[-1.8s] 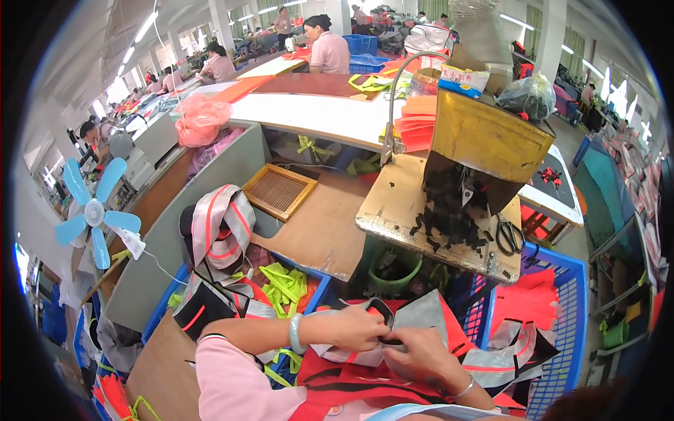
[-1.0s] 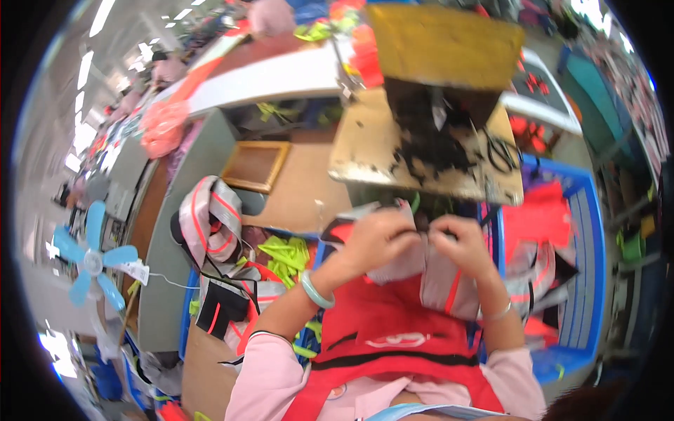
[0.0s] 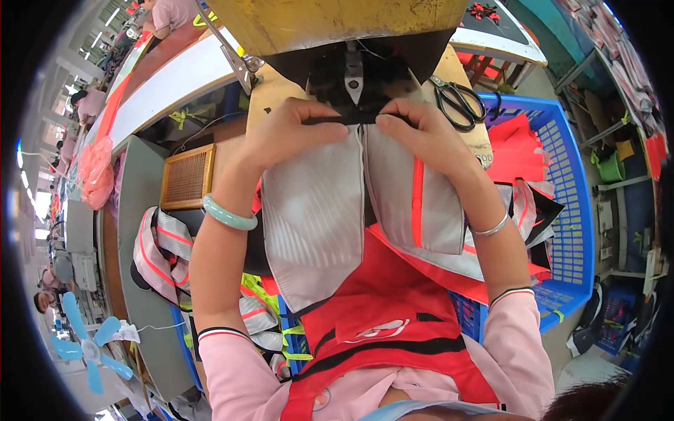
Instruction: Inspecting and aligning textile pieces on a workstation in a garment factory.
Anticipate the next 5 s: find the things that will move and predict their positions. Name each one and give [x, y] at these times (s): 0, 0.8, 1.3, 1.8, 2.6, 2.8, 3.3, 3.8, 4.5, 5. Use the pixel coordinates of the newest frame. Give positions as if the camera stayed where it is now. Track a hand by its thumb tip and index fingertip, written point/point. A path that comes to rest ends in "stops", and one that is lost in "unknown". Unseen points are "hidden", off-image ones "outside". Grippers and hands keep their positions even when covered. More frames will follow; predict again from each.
grey reflective vest piece with orange stripe: [417, 200] [489, 229] [523, 234] stops
grey reflective vest piece with orange stripe: [314, 216] [314, 238] [362, 291] [335, 306] [341, 308] [343, 312] [332, 309] [327, 291] [350, 235] [339, 210]
left hand: [342, 134]/[337, 126] [305, 178]/[303, 174] [390, 261]/[387, 253] [328, 323]/[340, 300] [369, 274]/[362, 263] [368, 289]/[362, 277] [365, 296]/[359, 284] [358, 251]/[351, 238] [359, 179]/[360, 167] [346, 131]/[350, 120]
right hand: [383, 123]/[382, 127] [548, 193]/[543, 185] [496, 238]/[503, 201] [379, 305]/[365, 300] [374, 282]/[367, 258] [376, 290]/[376, 276] [372, 309]/[373, 290] [372, 254]/[374, 241] [389, 171]/[395, 163] [374, 131]/[380, 130]

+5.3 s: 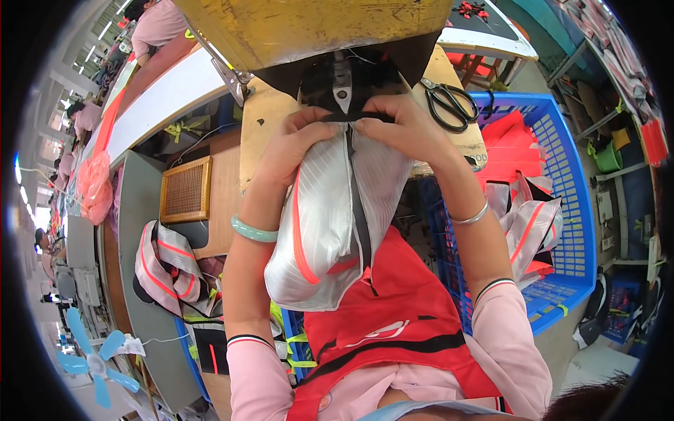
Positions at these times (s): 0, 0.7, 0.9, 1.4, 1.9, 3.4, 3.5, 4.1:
grey reflective vest piece with orange stripe: [332, 216] [317, 219] [307, 283] [310, 319] [332, 314] [353, 315] [358, 313] [345, 250]
left hand: [332, 129]/[336, 118] [301, 117]/[306, 111] [273, 211]/[273, 195] [307, 289]/[305, 280] [305, 315]/[300, 301] [367, 281]/[371, 268] [365, 272]/[370, 261] [337, 171]/[335, 169]
right hand: [362, 127]/[367, 127] [382, 123]/[383, 122] [385, 233]/[382, 227] [328, 315]/[319, 276] [354, 304]/[347, 294] [387, 277]/[386, 267] [390, 268]/[390, 256] [376, 169]/[380, 160]

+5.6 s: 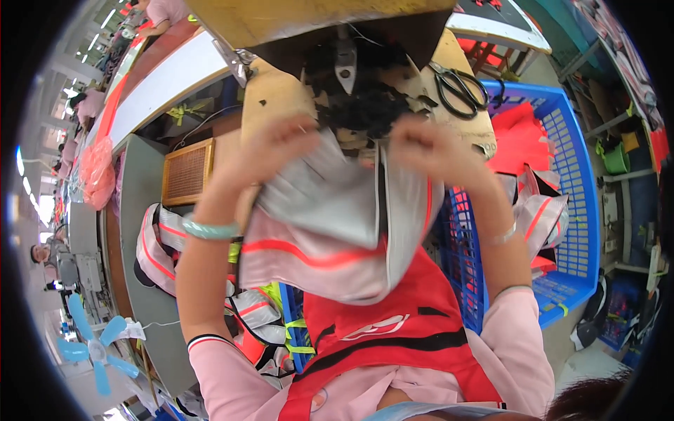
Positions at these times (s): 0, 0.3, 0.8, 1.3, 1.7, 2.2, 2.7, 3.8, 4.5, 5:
grey reflective vest piece with orange stripe: [337, 226] [366, 268] [394, 269] [351, 230] [341, 198] [339, 183] [337, 254] [406, 255] [397, 210] [398, 201]
left hand: [306, 143]/[306, 131] [400, 228]/[390, 224] [361, 257]/[363, 243] [335, 198]/[327, 185] [324, 140]/[321, 132] [318, 113]/[319, 109] [267, 184]/[264, 186] [368, 197]/[372, 189] [338, 112]/[339, 112] [332, 95]/[333, 96]
right hand: [395, 155]/[393, 151] [354, 276]/[337, 260] [395, 257]/[400, 249] [390, 187]/[400, 169] [373, 130]/[384, 120] [362, 106]/[374, 97] [434, 229]/[437, 216] [393, 204]/[399, 191] [369, 117]/[374, 115] [363, 100]/[367, 99]

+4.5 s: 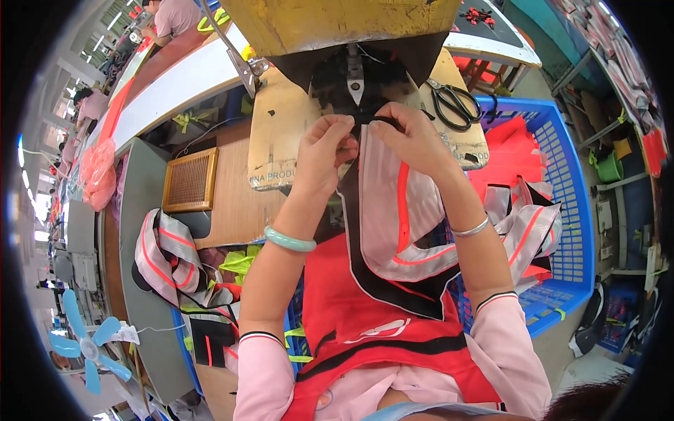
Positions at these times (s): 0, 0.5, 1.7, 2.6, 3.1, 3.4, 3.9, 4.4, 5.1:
grey reflective vest piece with orange stripe: [398, 216] [399, 209] [530, 238] stops
grey and orange vest piece with black trim: [224, 310] [224, 310] [253, 332] [221, 358] [226, 328] [294, 325] [339, 305] [424, 320] [402, 213]
grey and orange vest piece with black trim: hidden hidden [221, 300] [214, 308] [221, 330] [232, 318] [254, 295] [319, 250] [319, 250]
left hand: [348, 120]/[349, 121] [344, 105]/[344, 106] [244, 324]/[233, 326] [205, 360]/[205, 360] [287, 313]/[281, 308] [251, 296]/[233, 266] [343, 237]/[343, 228] [407, 173]/[412, 175] [344, 121]/[347, 122]
right hand: [376, 127]/[380, 125] [371, 111]/[374, 111] [582, 212]/[586, 203] [472, 216]/[470, 205] [303, 293]/[292, 281] [338, 268]/[323, 267] [399, 225]/[383, 202] [446, 176]/[446, 170] [404, 136]/[411, 130]

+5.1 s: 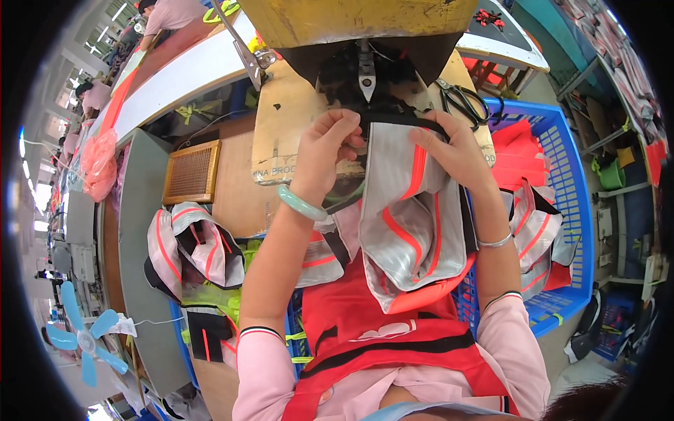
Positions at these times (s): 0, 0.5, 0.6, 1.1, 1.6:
grey and orange vest piece with black trim: [414, 216] [409, 200] [409, 200] [422, 251] [384, 262]
left hand: [352, 117]/[355, 118] [354, 97]/[354, 104] [354, 96]/[355, 102] [383, 225]/[384, 191] [375, 245]/[365, 215]
right hand: [412, 135]/[419, 129] [413, 115]/[416, 115] [413, 115]/[416, 114] [424, 211]/[422, 222] [441, 203]/[414, 194]

